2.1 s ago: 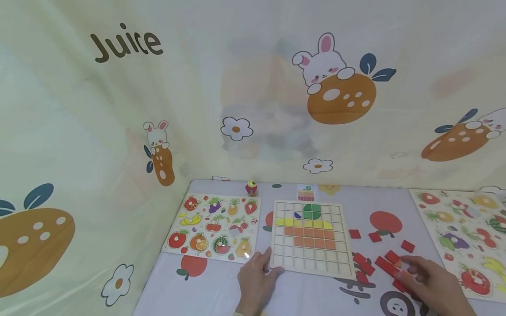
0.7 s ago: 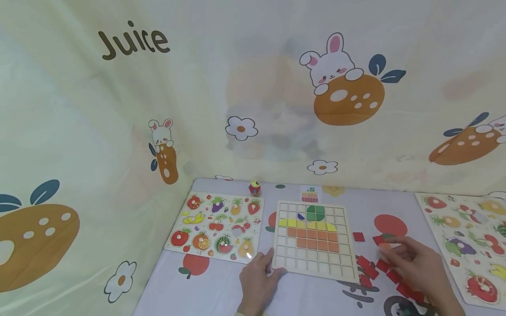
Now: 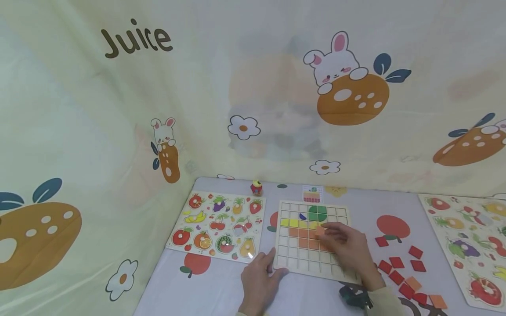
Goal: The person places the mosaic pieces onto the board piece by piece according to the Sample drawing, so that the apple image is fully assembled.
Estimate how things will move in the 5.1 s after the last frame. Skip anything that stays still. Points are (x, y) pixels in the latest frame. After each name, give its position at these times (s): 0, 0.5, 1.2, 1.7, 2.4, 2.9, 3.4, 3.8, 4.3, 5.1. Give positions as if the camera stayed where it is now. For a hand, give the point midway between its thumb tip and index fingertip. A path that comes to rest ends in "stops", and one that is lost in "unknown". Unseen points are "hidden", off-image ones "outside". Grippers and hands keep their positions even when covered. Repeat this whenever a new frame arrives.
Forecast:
orange square mosaic tile: (319, 232) (298, 242) (293, 241) stops
orange square mosaic tile: (414, 284) (414, 284) (414, 284) (414, 284) (414, 284) (415, 283) (405, 261) (368, 237) (323, 225) (287, 231)
right hand: (326, 227) (305, 238) (300, 238) (317, 237) (415, 278) (412, 277) (403, 251) (369, 232) (327, 222) (293, 229)

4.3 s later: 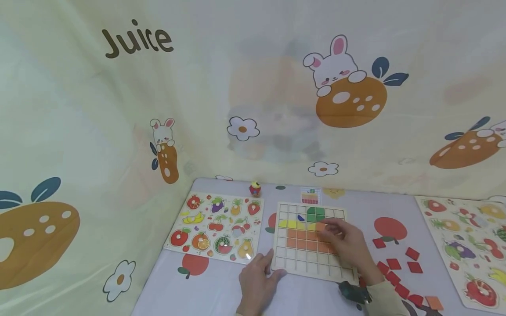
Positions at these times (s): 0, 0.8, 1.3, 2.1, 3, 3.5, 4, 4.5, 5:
orange square mosaic tile: (321, 226) (285, 232) stops
orange square mosaic tile: (434, 302) (434, 302) (434, 302) (434, 302) (434, 302) (432, 295) (430, 288) (381, 254) (332, 237)
right hand: (325, 224) (291, 230) (290, 229) (309, 230) (426, 292) unknown

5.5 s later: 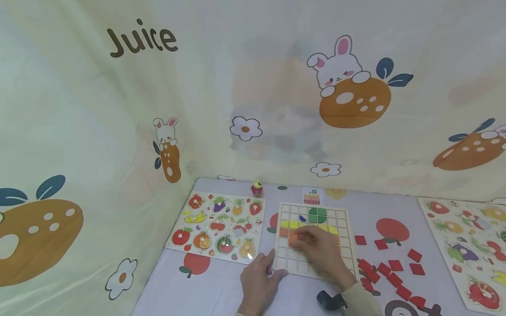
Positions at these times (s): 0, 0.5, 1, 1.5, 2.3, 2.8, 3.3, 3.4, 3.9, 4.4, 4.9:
orange square mosaic tile: (293, 237) (284, 240) stops
red square mosaic tile: (360, 240) (360, 240) (360, 240) (360, 240) (360, 242) (363, 248) (361, 238) (358, 236) (328, 233) (297, 243) (284, 250)
right hand: (300, 235) (290, 238) (289, 237) (296, 235) (366, 241) (368, 246) (364, 233) (361, 231) (334, 229) (303, 240) (289, 249)

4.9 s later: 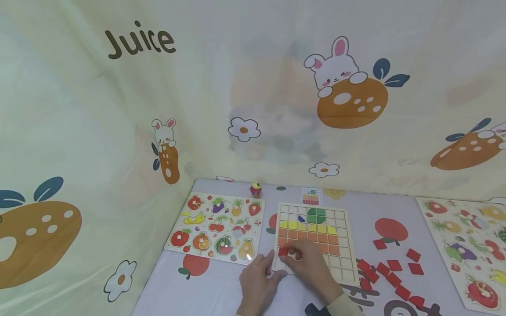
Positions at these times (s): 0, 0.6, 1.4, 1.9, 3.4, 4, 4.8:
red square mosaic tile: (379, 244) (379, 244) (380, 246) (380, 248) (303, 250) (292, 254) (291, 253)
right hand: (289, 250) (289, 249) (367, 237) (381, 246) (309, 247) (299, 251) (299, 249)

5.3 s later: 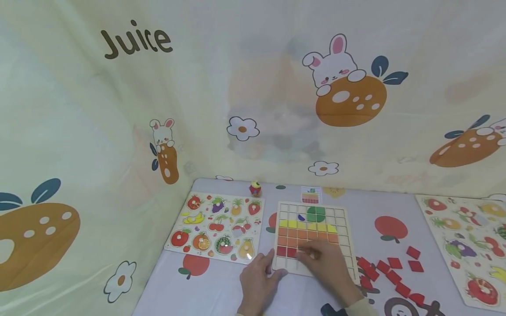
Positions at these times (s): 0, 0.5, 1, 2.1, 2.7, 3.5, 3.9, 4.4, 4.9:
red square mosaic tile: (363, 263) (363, 263) (364, 263) (367, 254) (336, 248) (302, 253) stops
right hand: (305, 247) (365, 252) (367, 260) (373, 249) (342, 244) (309, 251) (311, 251) (311, 251) (363, 258)

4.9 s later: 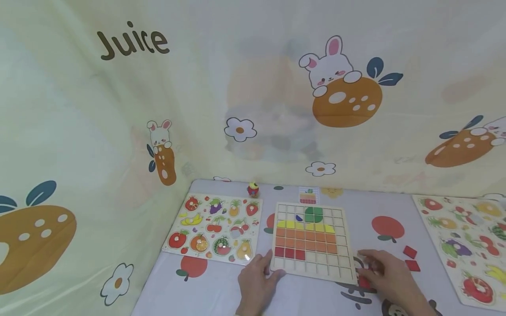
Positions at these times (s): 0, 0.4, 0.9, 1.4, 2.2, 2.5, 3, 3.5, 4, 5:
red square mosaic tile: (369, 274) (368, 273) (368, 265) (356, 250) (312, 249) (311, 254) stops
right hand: (360, 258) (370, 269) (368, 259) (361, 245) (318, 246) (316, 250) (316, 252) (319, 254) (365, 253) (376, 257)

